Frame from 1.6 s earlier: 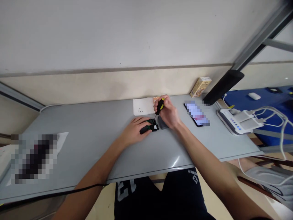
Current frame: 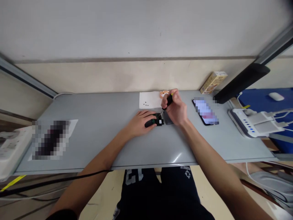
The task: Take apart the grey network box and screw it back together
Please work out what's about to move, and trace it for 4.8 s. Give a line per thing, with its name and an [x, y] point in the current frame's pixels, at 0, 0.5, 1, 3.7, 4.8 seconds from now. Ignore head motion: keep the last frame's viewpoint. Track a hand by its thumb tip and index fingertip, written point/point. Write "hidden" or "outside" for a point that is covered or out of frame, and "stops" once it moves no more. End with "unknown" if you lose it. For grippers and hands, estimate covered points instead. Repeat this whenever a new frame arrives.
left hand: [156, 124]/[158, 120] [155, 124]/[157, 121] [155, 124]/[157, 119] [64, 135]/[55, 131] [60, 145]/[42, 144]

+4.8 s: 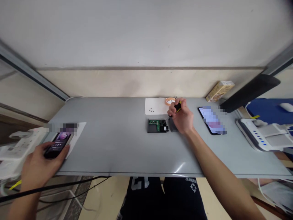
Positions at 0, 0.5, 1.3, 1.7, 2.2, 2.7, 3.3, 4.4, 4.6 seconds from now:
left hand: [69, 146]/[53, 143] [68, 146]/[54, 144] [73, 139]/[56, 136] [78, 133]/[60, 129] [66, 151]/[51, 150] [67, 151]/[47, 151] [70, 142]/[52, 141] [74, 141]/[53, 141] [70, 145]/[48, 146]

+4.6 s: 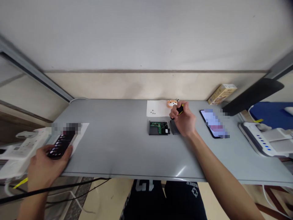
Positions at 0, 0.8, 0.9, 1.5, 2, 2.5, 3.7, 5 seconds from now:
left hand: [73, 146]/[52, 146] [82, 133]/[60, 126] [83, 133]/[59, 125] [82, 132]/[61, 128] [101, 126]/[93, 116] [164, 132]/[164, 126] stops

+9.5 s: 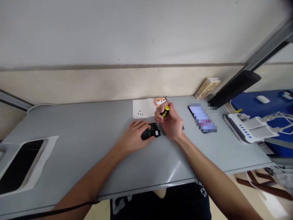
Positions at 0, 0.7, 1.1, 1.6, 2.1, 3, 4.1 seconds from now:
black and yellow screwdriver: [165, 112] [165, 111] [165, 112] [165, 112] [164, 113] [177, 105] [149, 109]
left hand: [153, 136]/[151, 131] [152, 136]/[152, 131] [152, 136]/[152, 131] [152, 136]/[152, 131] [153, 136]/[152, 131] [143, 118]/[144, 119] [140, 124]/[140, 127]
right hand: [170, 102]/[163, 113] [172, 100]/[164, 112] [173, 100]/[163, 112] [174, 100]/[163, 112] [170, 102]/[162, 113] [187, 94]/[181, 102] [151, 97]/[150, 107]

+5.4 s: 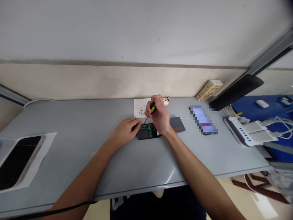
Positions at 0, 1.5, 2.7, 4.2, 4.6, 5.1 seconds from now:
right hand: [156, 97]/[153, 104] [158, 97]/[153, 104] [157, 97]/[156, 102] [163, 96]/[151, 106] [165, 95]/[153, 105] [161, 97]/[152, 106]

